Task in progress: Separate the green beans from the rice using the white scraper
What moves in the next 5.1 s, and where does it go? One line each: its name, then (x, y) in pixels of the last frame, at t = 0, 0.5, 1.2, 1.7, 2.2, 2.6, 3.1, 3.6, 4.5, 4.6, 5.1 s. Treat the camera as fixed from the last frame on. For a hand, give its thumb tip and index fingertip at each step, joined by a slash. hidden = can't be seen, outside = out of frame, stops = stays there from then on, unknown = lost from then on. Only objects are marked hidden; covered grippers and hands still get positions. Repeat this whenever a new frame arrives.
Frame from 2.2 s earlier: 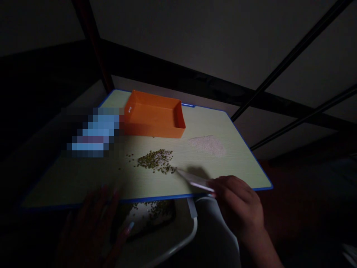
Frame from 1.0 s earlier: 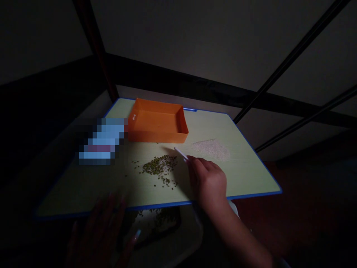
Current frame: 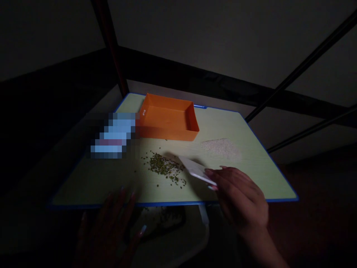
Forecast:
white plastic scraper: (196, 170) (209, 205) (208, 202) (207, 209) (200, 213) (210, 188) (207, 188) (207, 187) (212, 186) (210, 184) (206, 188)
right hand: (216, 186)/(205, 178) (236, 224)/(221, 215) (231, 221)/(217, 213) (231, 229)/(215, 219) (222, 233)/(207, 225) (226, 189)/(222, 185) (221, 186)/(216, 183) (221, 183)/(216, 181) (224, 181)/(221, 177) (223, 180)/(219, 177) (219, 184)/(217, 183)

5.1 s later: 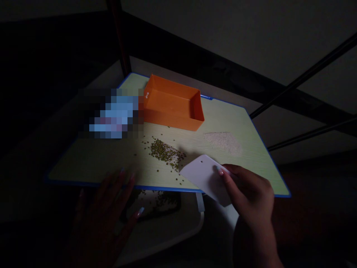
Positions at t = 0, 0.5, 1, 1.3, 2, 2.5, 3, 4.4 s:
white plastic scraper: (206, 177) (204, 176) (201, 172) (202, 172) (200, 181) (196, 174) (183, 167) (221, 173)
left hand: (130, 210)/(130, 183) (131, 209)/(132, 182) (132, 210)/(132, 182) (131, 211)/(132, 183) (131, 211)/(131, 184) (132, 209)/(132, 182) (132, 212)/(125, 183) (130, 211)/(121, 183)
right hand: (220, 174)/(217, 173) (218, 171)/(214, 171) (213, 167)/(210, 168) (215, 167)/(212, 168) (210, 172)/(208, 173) (208, 163)/(204, 166) (195, 156)/(190, 158) (237, 175)/(236, 175)

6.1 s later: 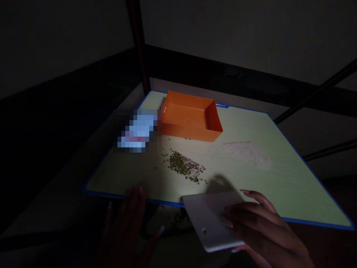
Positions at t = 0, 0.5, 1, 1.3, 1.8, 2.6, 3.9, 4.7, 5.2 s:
white plastic scraper: (215, 220) (213, 217) (210, 214) (209, 213) (208, 215) (137, 157) (171, 160) (186, 152) (169, 158)
left hand: (151, 228)/(142, 198) (147, 226)/(140, 197) (147, 224)/(140, 195) (146, 225)/(138, 196) (150, 228)/(138, 198) (152, 225)/(138, 196) (146, 222)/(125, 201) (146, 223)/(130, 200) (146, 224)/(131, 200)

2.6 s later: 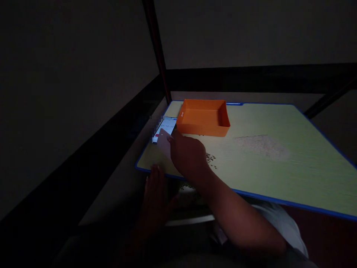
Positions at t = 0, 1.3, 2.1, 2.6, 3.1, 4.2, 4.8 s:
white plastic scraper: (165, 144) (187, 149) (197, 142) (185, 147) hidden (180, 141) (173, 140)
left hand: (176, 194)/(166, 172) (173, 197)/(159, 176) (172, 192)/(162, 173) stops
right hand: (172, 141)/(174, 143) (195, 138)/(196, 142) (208, 132)/(207, 137) (193, 143)/(184, 136) unknown

